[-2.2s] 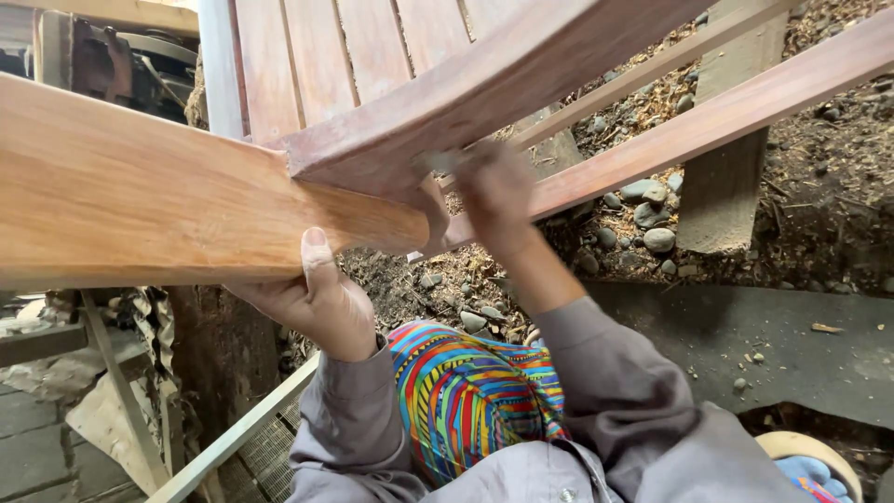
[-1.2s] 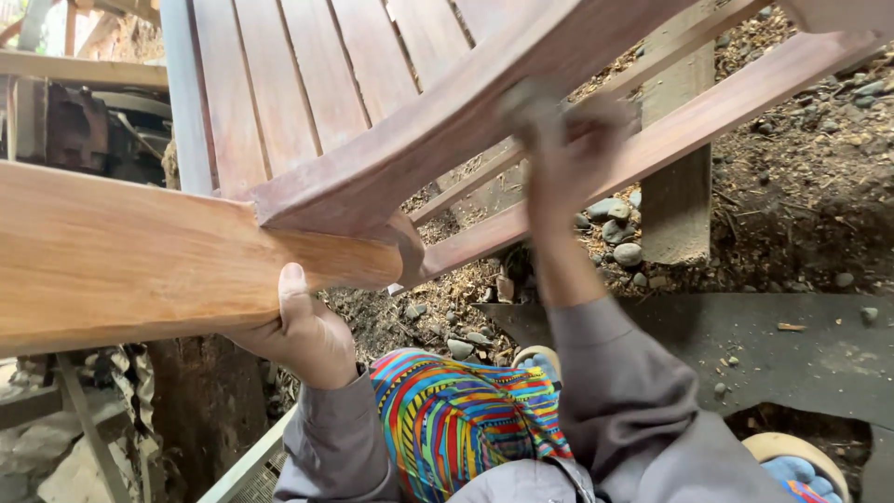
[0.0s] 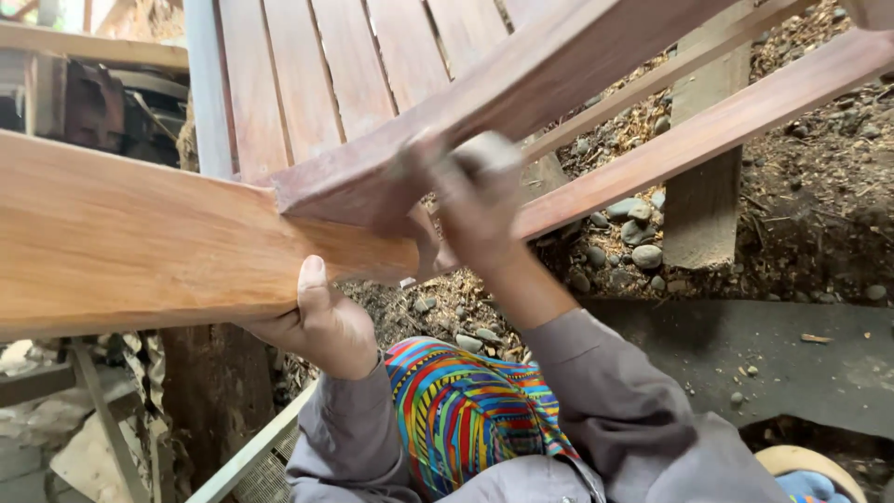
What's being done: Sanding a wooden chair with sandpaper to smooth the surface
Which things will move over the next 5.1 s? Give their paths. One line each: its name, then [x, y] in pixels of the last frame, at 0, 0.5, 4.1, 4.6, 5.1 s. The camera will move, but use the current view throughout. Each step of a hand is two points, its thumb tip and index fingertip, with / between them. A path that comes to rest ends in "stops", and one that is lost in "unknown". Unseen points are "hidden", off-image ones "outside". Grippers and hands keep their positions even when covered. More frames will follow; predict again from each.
small folded piece of sandpaper: [416, 156] [481, 125] hidden hidden hidden
left hand: [308, 254]/[221, 275] [315, 267]/[213, 286] [534, 333]/[545, 274] [538, 333]/[552, 278] [516, 337]/[532, 279]
right hand: [471, 131]/[478, 166] [506, 113]/[513, 155] outside unknown

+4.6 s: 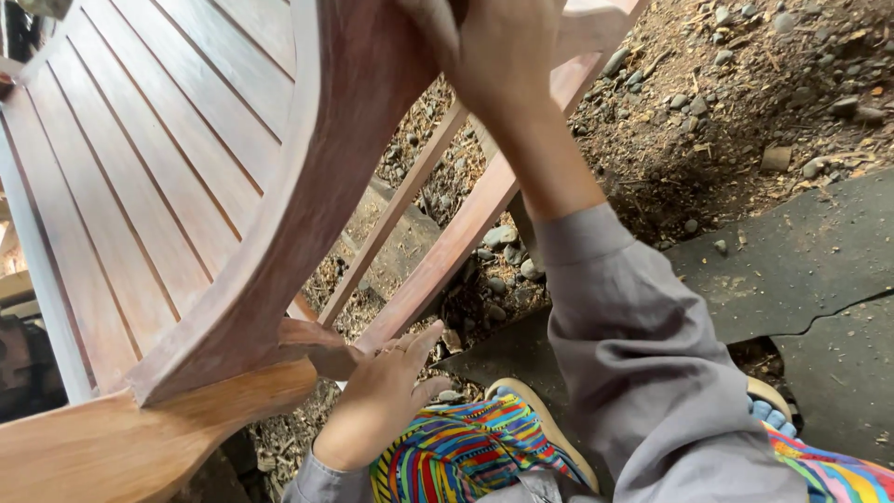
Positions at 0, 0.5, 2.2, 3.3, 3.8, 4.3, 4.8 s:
small folded piece of sandpaper: hidden hidden hidden hidden [388, 103] [382, 109] [385, 199]
left hand: [444, 381]/[438, 327] [433, 392]/[428, 334] [492, 420]/[498, 362] [512, 422]/[530, 389] [522, 437]/[526, 434] [534, 441]/[536, 434] [545, 435]/[548, 431]

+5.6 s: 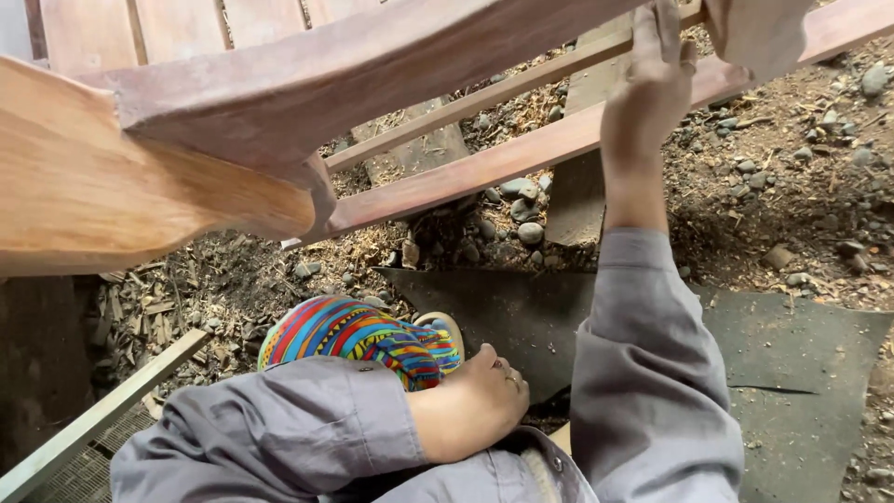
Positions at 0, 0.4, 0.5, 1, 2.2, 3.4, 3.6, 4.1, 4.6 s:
small folded piece of sandpaper: [645, 20] [404, 142] [503, 94] [675, 20] [654, 23] [354, 154] [349, 160] [347, 152] [428, 126]
left hand: [506, 401]/[504, 392] [501, 419]/[499, 418] [514, 412]/[516, 401] [522, 416]/[524, 401] [522, 414]/[537, 390] [507, 447]/[493, 447] [513, 449]/[500, 445] [508, 445]/[501, 438] [517, 439]/[513, 432]
right hand: [628, 47]/[628, 9] [418, 165]/[390, 141] [515, 109]/[504, 96] [658, 41]/[653, 16] [646, 55]/[632, 40] [358, 179]/[336, 161] [352, 185]/[330, 163] [343, 188]/[330, 178] [442, 157]/[412, 129]

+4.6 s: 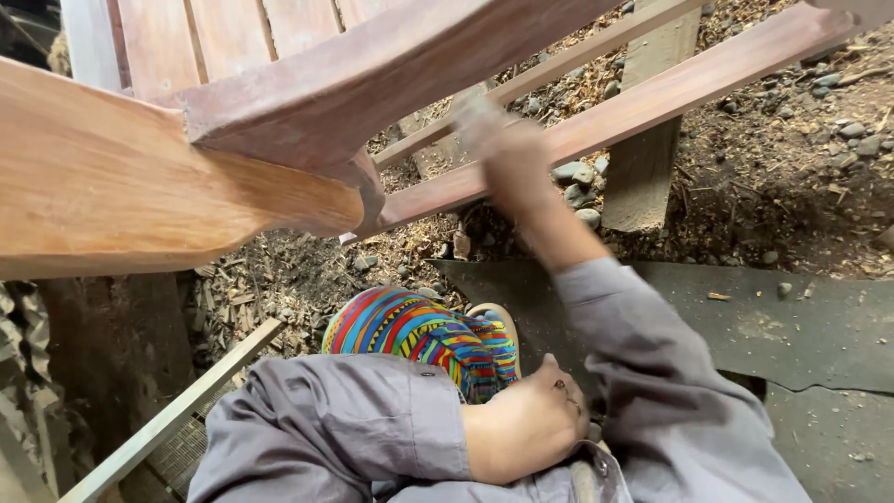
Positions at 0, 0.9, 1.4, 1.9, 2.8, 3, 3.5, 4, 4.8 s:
small folded piece of sandpaper: [472, 109] [431, 121] [412, 128] [511, 82] [504, 86] [536, 65] [686, 4] [382, 146] [387, 136]
left hand: [567, 430]/[563, 423] [566, 435]/[563, 428] [565, 435]/[559, 427] [572, 433]/[576, 412] [572, 430]/[578, 407] [573, 431]/[583, 403] [574, 432]/[587, 401] [547, 453]/[537, 445] [548, 446]/[541, 446]
right hand: [488, 141]/[456, 114] [429, 153]/[401, 124] [416, 156]/[396, 127] [507, 112]/[513, 88] [517, 101]/[492, 78] [570, 58]/[525, 24] [666, 23]/outside [402, 175]/[377, 147] [389, 165]/[374, 152]

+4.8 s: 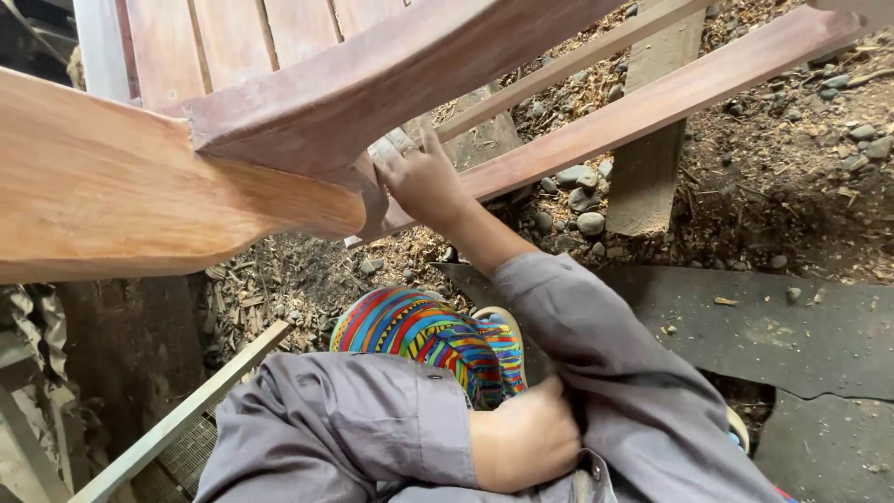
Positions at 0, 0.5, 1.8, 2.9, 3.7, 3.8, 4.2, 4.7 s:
small folded piece of sandpaper: [393, 144] [396, 147] [473, 141] [409, 175] [488, 132] [486, 136] [561, 86] [608, 58]
left hand: [554, 452]/[547, 452] [573, 449]/[571, 437] [565, 441]/[564, 425] [551, 452]/[539, 438] [556, 445]/[551, 428] [556, 449]/[552, 429] [556, 445]/[560, 424] [560, 434]/[567, 412]
right hand: [395, 172]/[380, 160] [388, 177]/[380, 158] [463, 137]/[474, 141] [420, 168]/[413, 176] [469, 143]/[482, 155] [474, 134]/[482, 147] [559, 76]/[555, 108] [612, 52]/[622, 65]

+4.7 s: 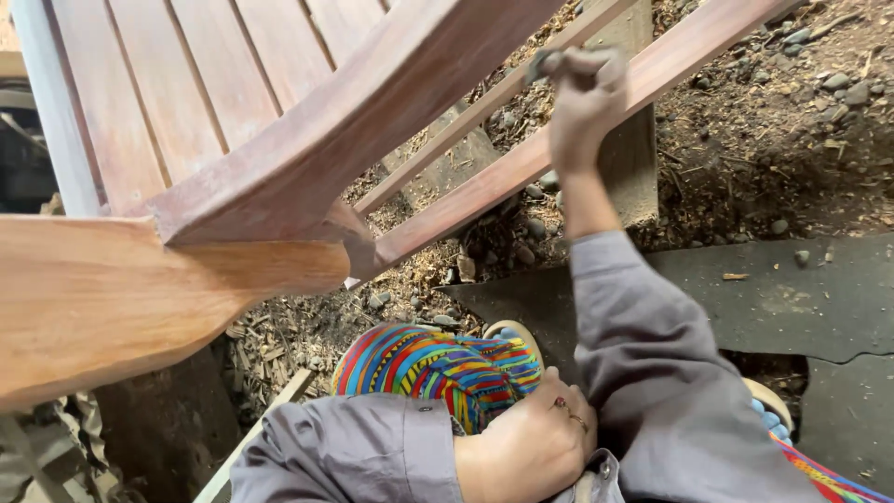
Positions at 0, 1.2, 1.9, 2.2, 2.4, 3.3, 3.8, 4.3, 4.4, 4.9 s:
small folded piece of sandpaper: [543, 64] [638, 17] hidden hidden hidden [402, 165] [486, 182] [456, 193] [422, 224] [465, 182]
left hand: [574, 441]/[578, 417] [582, 440]/[575, 431] [575, 437]/[573, 431] [576, 441]/[590, 411] [581, 438]/[592, 406] [581, 445]/[573, 436] [583, 443]/[584, 416] [583, 444]/[578, 424] [573, 458]/[566, 441] [575, 445]/[572, 423]
right hand: [547, 57]/[558, 68] [658, 8]/outside [669, 28]/outside [661, 33]/outside [652, 23]/outside [423, 183]/[394, 166] [487, 201]/[467, 188] [465, 196]/[465, 175] [415, 237]/[411, 220] [452, 210]/[475, 162]

